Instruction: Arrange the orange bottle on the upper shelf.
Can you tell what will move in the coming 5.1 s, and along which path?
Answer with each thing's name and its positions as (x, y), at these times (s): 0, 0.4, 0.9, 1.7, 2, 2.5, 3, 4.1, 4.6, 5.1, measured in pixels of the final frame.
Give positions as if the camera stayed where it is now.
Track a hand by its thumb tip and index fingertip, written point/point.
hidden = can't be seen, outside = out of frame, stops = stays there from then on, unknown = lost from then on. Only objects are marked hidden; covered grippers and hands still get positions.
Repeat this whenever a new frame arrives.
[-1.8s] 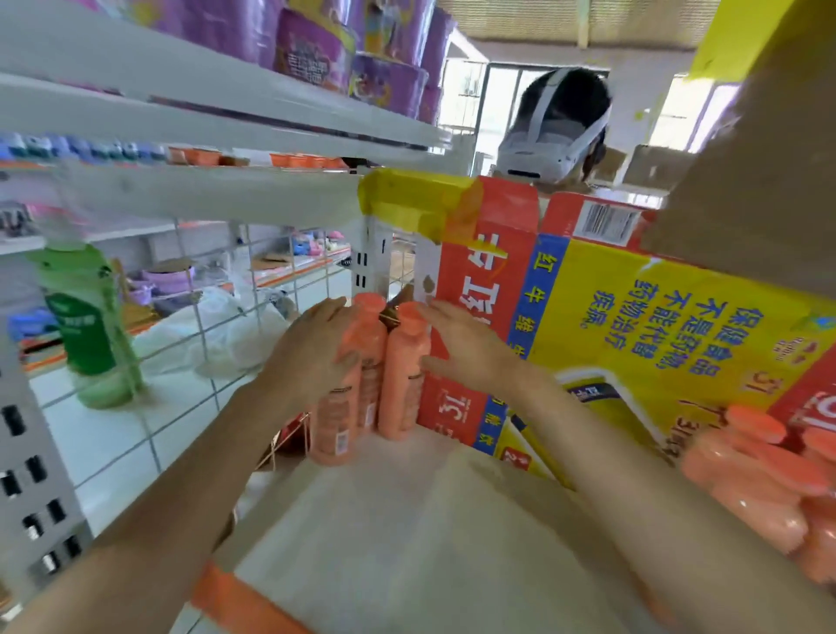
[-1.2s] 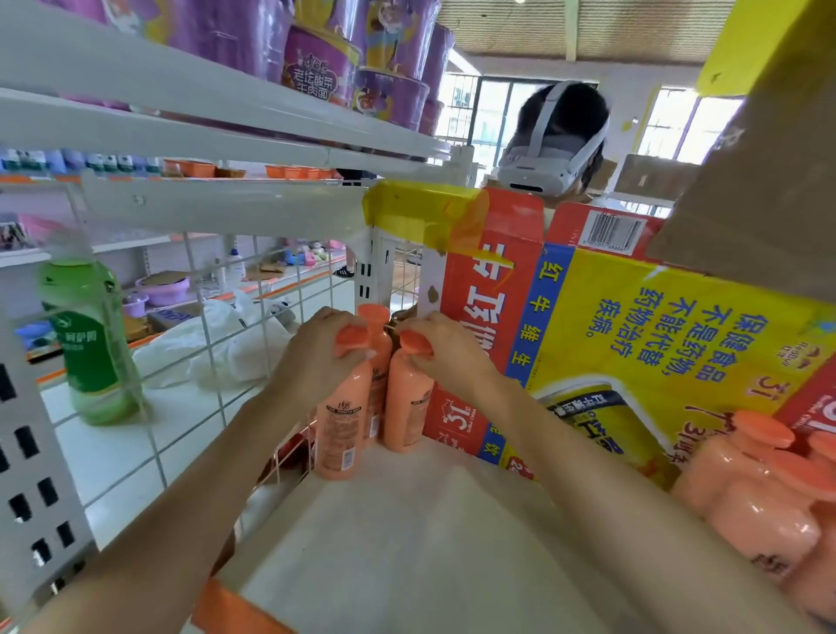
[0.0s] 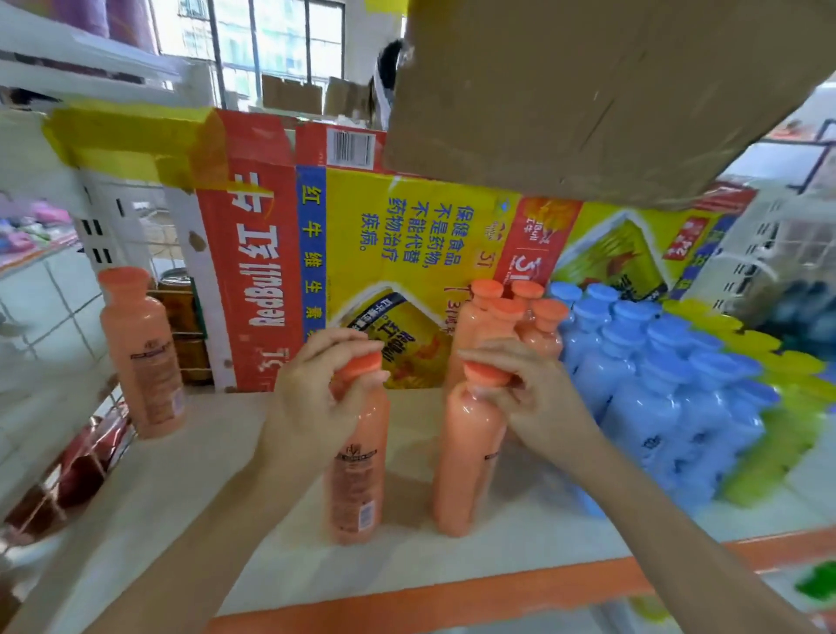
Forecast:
orange shampoo bottle: (358, 447) (462, 430) (495, 419) (480, 415) (477, 417) (472, 418) (465, 420) (465, 412) stops
orange shampoo bottle: (469, 447) (532, 438) (541, 433) (531, 423) (523, 419) (518, 418) (514, 414) (504, 408) stops
left hand: (395, 369)/(387, 336) (496, 355)/(489, 331) (521, 359)/(521, 336) (526, 448)/(458, 394) (515, 443)/(468, 396) (532, 462)/(454, 408) (498, 447)/(452, 411) (505, 456)/(455, 419) (499, 451)/(452, 418) (504, 455)/(459, 417)
right hand: (471, 387)/(453, 346) (540, 381)/(520, 343) (549, 375)/(535, 345) (532, 434)/(560, 367) (539, 428)/(548, 375) (524, 448)/(532, 395) (531, 439)/(532, 397) (518, 444)/(520, 403) (525, 445)/(519, 401) (523, 442)/(518, 396)

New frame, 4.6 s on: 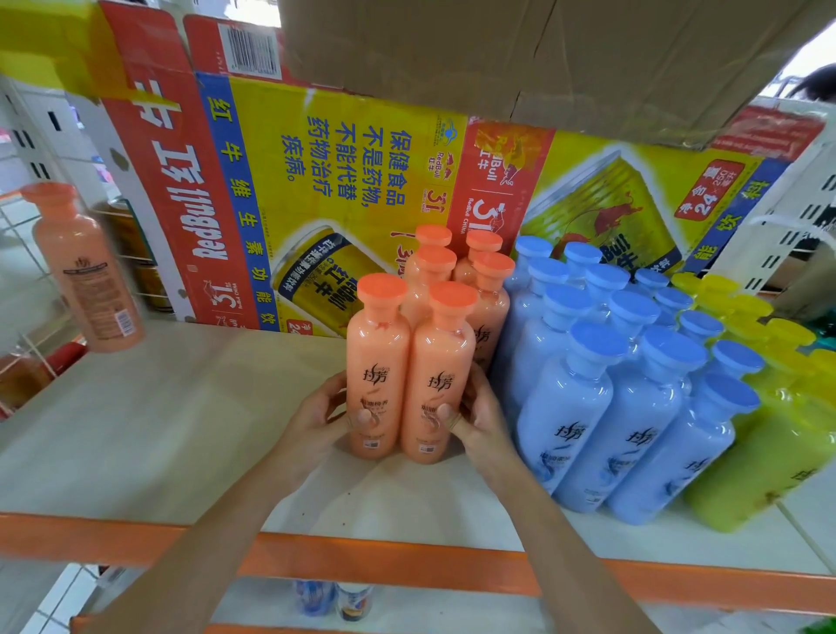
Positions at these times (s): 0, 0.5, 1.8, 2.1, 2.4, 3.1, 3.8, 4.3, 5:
orange shampoo bottle: (376, 367) (375, 368) (414, 376) (425, 369) (428, 370) (425, 364) stops
orange shampoo bottle: (436, 373) (437, 373) (475, 377) (482, 371) stops
left hand: (379, 413)/(371, 374) (378, 417)/(373, 373) (441, 305)/(439, 263) (455, 302)/(453, 265) (453, 300)/(453, 262) (425, 420)/(415, 359) (423, 416)/(414, 359) (423, 422)/(413, 362) (174, 314)/(159, 268)
right hand: (425, 412)/(444, 365) (432, 410)/(444, 360) (469, 320)/(463, 284) (483, 317)/(477, 280) (485, 314)/(477, 277) (488, 320)/(475, 281) (489, 322)/(474, 283) (485, 318)/(469, 273) (254, 309)/(255, 241)

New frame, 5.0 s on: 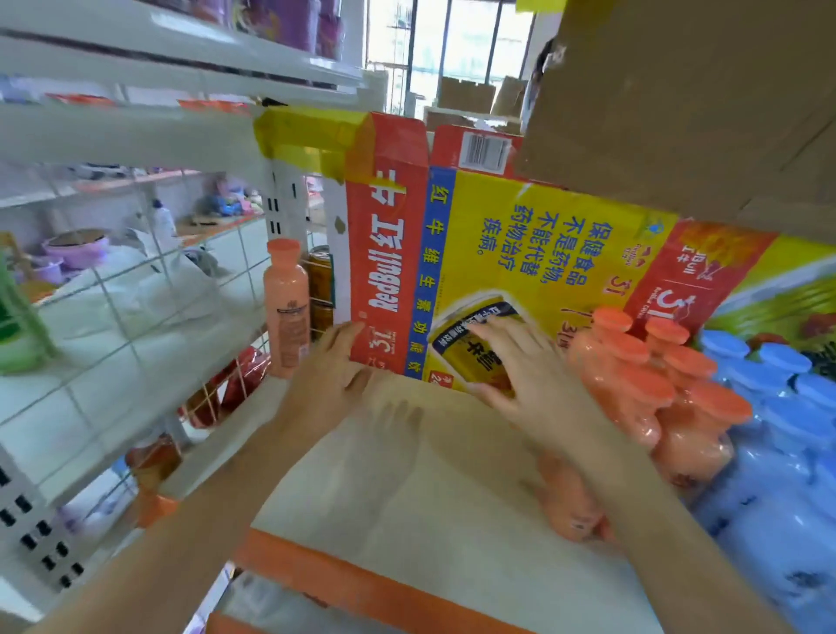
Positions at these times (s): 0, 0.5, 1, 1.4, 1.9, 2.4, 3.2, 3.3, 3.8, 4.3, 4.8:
orange shampoo bottle: (287, 309) (287, 309) (290, 310) (300, 324) (373, 389) (525, 488) (605, 526) (609, 527) (617, 529) (620, 527) (623, 526)
left hand: (372, 365)/(364, 322) (287, 285)/(272, 238) (301, 257)/(288, 241) (311, 270)/(299, 247) (390, 332)/(389, 299) (559, 424)/(566, 377) (692, 496)/(710, 446) (709, 503)/(716, 448) (713, 488)/(726, 449) (711, 488)/(703, 445) (706, 465)/(706, 415)
right hand: (461, 378)/(464, 314) (375, 357)/(380, 310) (375, 362)/(381, 313) (387, 389)/(400, 336) (440, 480)/(455, 418) (535, 548)/(552, 479) (579, 602)/(609, 512) (576, 604)/(611, 515) (581, 612)/(595, 522) (554, 598)/(598, 519) (554, 599)/(595, 528)

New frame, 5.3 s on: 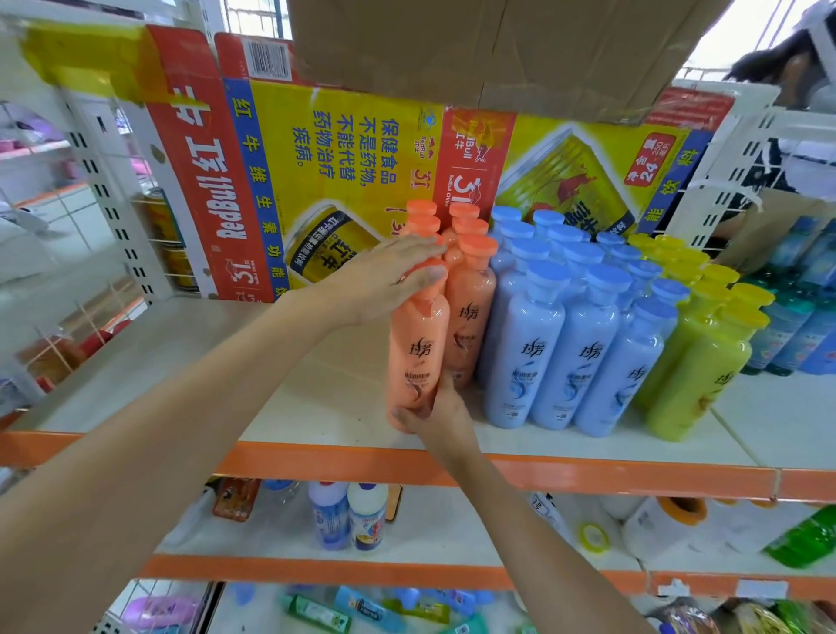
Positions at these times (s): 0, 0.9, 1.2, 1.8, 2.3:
orange shampoo bottle: (418, 348) (419, 332) (420, 330) (419, 330) (417, 338)
left hand: (443, 273)/(444, 241) (426, 362)/(413, 328) (440, 356)/(412, 327) (426, 357)/(414, 331) (392, 357)/(385, 318)
right hand: (394, 411)/(420, 374) (395, 401)/(421, 363) (397, 400)/(420, 360) (394, 404)/(420, 361) (421, 410)/(445, 366)

